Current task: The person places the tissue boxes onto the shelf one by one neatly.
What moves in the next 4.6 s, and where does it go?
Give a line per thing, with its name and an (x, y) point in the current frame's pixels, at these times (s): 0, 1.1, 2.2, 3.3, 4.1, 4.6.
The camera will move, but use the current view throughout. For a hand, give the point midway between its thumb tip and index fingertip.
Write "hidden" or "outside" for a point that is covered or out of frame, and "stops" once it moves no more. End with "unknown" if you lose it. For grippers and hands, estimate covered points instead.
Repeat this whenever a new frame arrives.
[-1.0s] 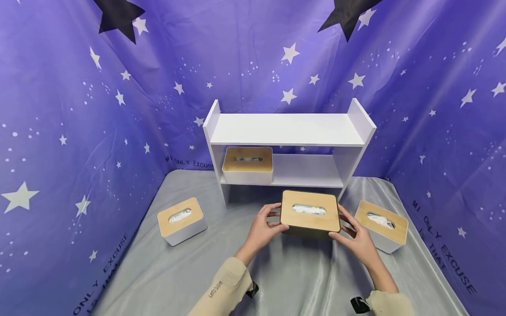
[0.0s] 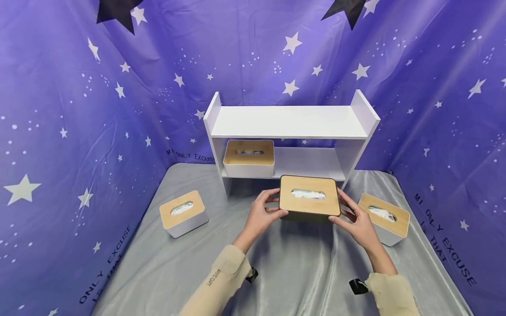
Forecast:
dark green tissue box with wooden lid: (309, 198) (310, 192) (310, 184) (310, 178) (309, 174) (309, 171)
left hand: (288, 201) (289, 194) (288, 185) (288, 180) stops
right hand: (339, 203) (340, 196) (341, 187) (340, 182) (340, 179) (340, 185)

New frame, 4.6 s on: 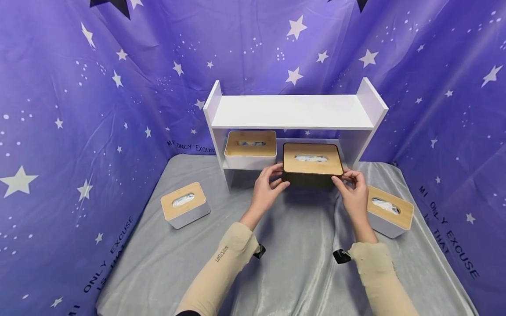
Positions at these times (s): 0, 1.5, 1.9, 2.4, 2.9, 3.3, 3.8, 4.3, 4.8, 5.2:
dark green tissue box with wooden lid: (312, 164) (313, 153) stops
right hand: (344, 178) (340, 173) (339, 172) (338, 170) (339, 173) (337, 177) (332, 180) (326, 182) (320, 183) (317, 186)

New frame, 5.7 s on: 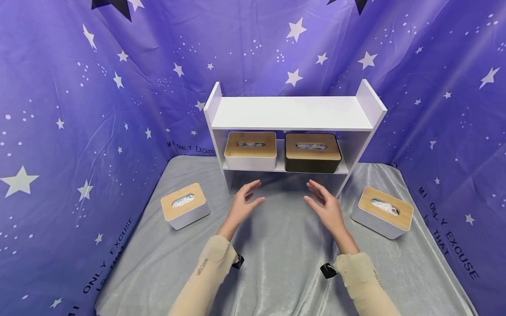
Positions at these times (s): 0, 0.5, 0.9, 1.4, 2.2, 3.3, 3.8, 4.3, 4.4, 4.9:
white tissue box with wooden lid: (185, 205) (185, 205) (185, 205) (185, 205) (185, 205) (185, 205) (187, 205) (201, 205) (204, 205) (212, 207)
left hand: (266, 190) (251, 190) (235, 189) (213, 188) (184, 192) (168, 209) (174, 209) (188, 207) (191, 207) (198, 209)
right hand: (311, 189) (307, 192) (304, 195) (302, 197) (300, 200) (299, 201) (295, 203) (284, 208) (280, 209) (266, 213)

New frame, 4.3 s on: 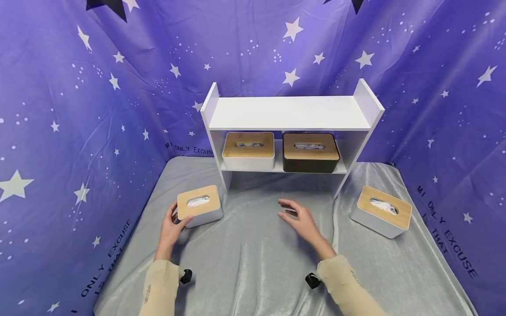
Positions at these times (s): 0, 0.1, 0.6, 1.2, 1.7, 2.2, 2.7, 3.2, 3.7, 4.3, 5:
white tissue box with wooden lid: (199, 206) (202, 206) (210, 208) (224, 211) (235, 212) (244, 211) (249, 208) (251, 204) (253, 200) (257, 192) (258, 182)
left hand: (187, 208) (189, 209) (196, 210) (210, 213) (221, 213) (229, 212) (233, 209) (234, 205) (236, 202) (237, 194) (237, 185)
right hand: (282, 208) (279, 209) (264, 214) (252, 221) (258, 221) (267, 219) (273, 216) (276, 213) (280, 211) (285, 204) (289, 194)

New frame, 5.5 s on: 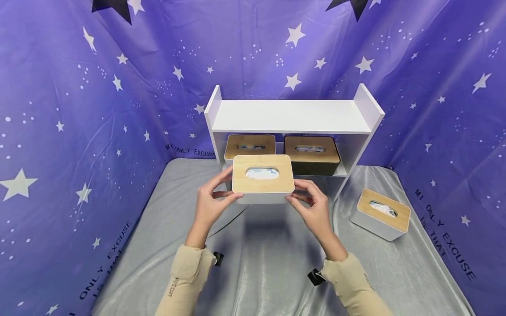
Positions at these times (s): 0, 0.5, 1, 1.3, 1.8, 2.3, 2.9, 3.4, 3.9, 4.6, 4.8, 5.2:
white tissue box with wooden lid: (263, 179) (264, 173) (264, 166) (266, 163) (267, 159) (267, 152) (265, 135) (265, 114) (258, 105) (253, 104) stops
left hand: (240, 181) (240, 176) (241, 170) (241, 167) (241, 163) (241, 156) (239, 138) (239, 114) (234, 96) (231, 97) (230, 103) (230, 115)
right hand: (293, 190) (295, 185) (297, 179) (298, 176) (299, 171) (301, 165) (301, 146) (299, 123) (291, 109) (284, 110) (286, 117) (292, 128)

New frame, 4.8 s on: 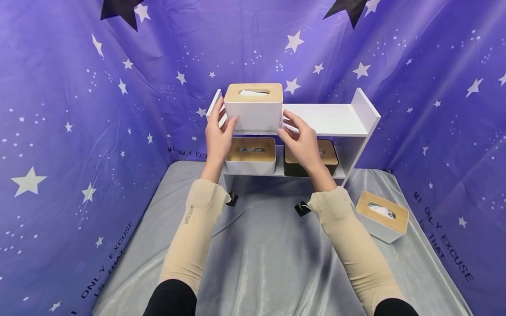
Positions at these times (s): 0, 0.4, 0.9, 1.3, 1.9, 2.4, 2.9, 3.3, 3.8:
left hand: (231, 105) (231, 117) (237, 131) (246, 139) (269, 160) (295, 174) (331, 185) (346, 194) (359, 203)
right hand: (285, 119) (291, 130) (298, 139) (304, 147) (314, 161) (331, 171) (354, 180) (376, 188) (402, 202)

